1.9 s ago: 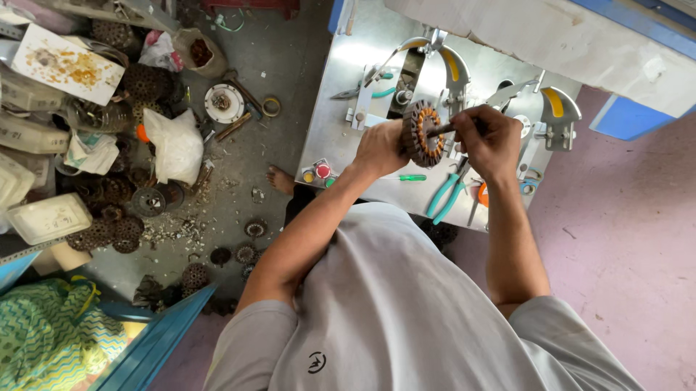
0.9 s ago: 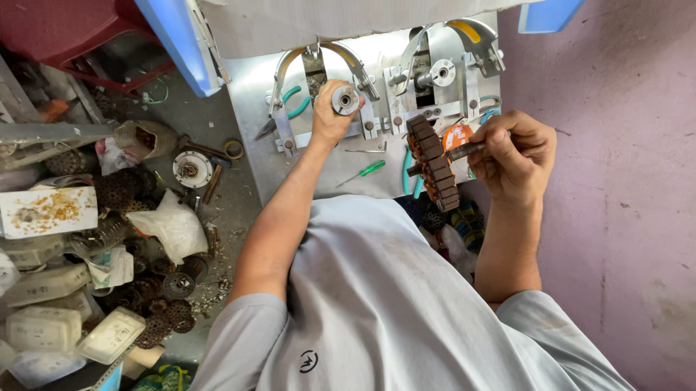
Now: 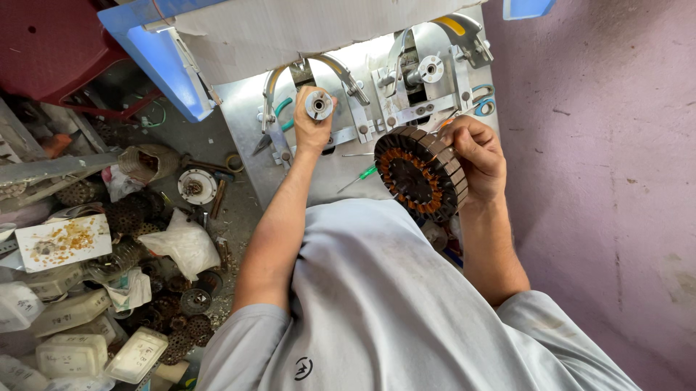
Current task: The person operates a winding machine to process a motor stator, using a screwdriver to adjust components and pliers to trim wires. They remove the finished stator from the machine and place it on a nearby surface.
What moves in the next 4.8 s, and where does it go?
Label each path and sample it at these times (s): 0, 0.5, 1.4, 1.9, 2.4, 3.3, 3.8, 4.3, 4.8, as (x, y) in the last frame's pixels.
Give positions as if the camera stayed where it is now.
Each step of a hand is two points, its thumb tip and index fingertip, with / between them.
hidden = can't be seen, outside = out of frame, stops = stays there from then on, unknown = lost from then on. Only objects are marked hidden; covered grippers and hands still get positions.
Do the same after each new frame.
dark stator with full copper windings: (420, 172) (420, 172) (391, 155) (341, 215) (240, 288) outside outside outside outside
left hand: (338, 99)/(327, 100) (332, 92)/(319, 91) (331, 138)/(322, 132) (336, 208)/(337, 200) (266, 293)/(248, 266) (108, 333)/(92, 328) (62, 291)/(61, 282) (192, 316)/(195, 315) (247, 299)/(253, 302)
right hand: (464, 131)/(455, 142) (463, 133)/(455, 140) (448, 132)/(433, 142) (393, 167)/(390, 180) (293, 247)/(294, 243) (51, 337)/(49, 335) (22, 198)/(25, 189) (57, 144)/(52, 144) outside

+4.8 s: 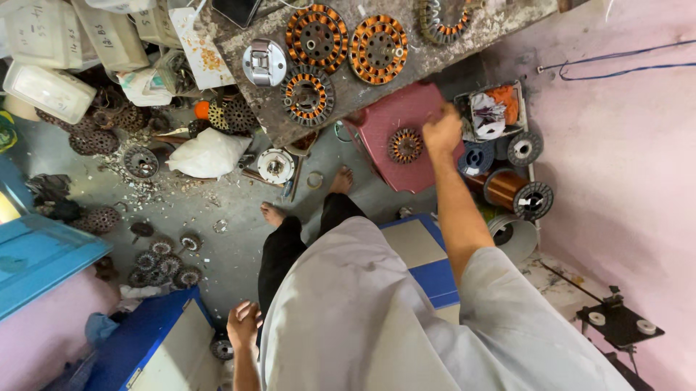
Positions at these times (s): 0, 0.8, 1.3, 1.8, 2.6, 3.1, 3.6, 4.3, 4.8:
partly wound stator with white insulation: (446, 17) (411, 165) (376, 376) (353, 383) outside outside outside outside outside
left hand: (255, 302)/(249, 298) (284, 245)/(283, 224) (367, 305)/(414, 331) (346, 336)/(374, 368) outside outside outside outside outside
right hand: (431, 112)/(443, 104) (470, 157)/(460, 159) outside/(434, 368) outside outside outside outside outside outside

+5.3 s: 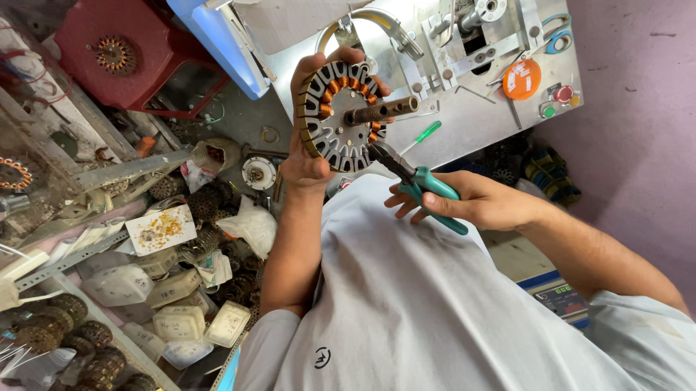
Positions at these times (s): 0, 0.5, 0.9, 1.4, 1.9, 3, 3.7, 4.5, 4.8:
partly wound stator with white insulation: (343, 116) (351, 115) (350, 114) (334, 93) (337, 90) (353, 98) (277, 103) (319, 95) (361, 97)
large teal-handled cutting pliers: (415, 182) (427, 180) (437, 180) (468, 130) (478, 87) stops
left hand: (329, 170)/(321, 53) (337, 167)/(335, 55) (322, 159)/(330, 60) (272, 104)/(313, 68) (287, 93)/(315, 84) (338, 137)/(316, 69) (247, 144)/(244, 65) (273, 123)/(293, 56) (318, 109)/(343, 64)
right hand: (426, 200)/(395, 194) (428, 198)/(409, 203) (437, 200)/(406, 192) (466, 147)/(476, 129) (422, 119)/(418, 115) (409, 133)/(408, 130) outside unknown

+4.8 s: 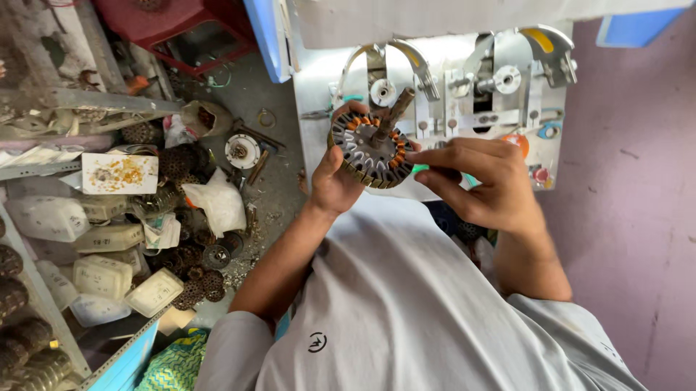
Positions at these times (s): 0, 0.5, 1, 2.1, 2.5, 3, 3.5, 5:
partly wound stator with white insulation: (372, 148) (376, 149) (377, 171) (386, 151) (389, 163) (394, 175) (400, 159) (399, 185)
left hand: (333, 149)/(363, 113) (325, 148)/(364, 122) (337, 170)/(374, 133) (346, 125)/(387, 137) (348, 130)/(387, 140) (357, 154)/(395, 142) (364, 140)/(390, 139) (375, 175)/(413, 144)
right hand: (421, 173)/(415, 156) (404, 191)/(404, 186) (429, 169)/(425, 170) (455, 132)/(444, 126) (395, 196)/(412, 162) (391, 194)/(407, 173) (398, 168)/(417, 150) (421, 199)/(409, 197)

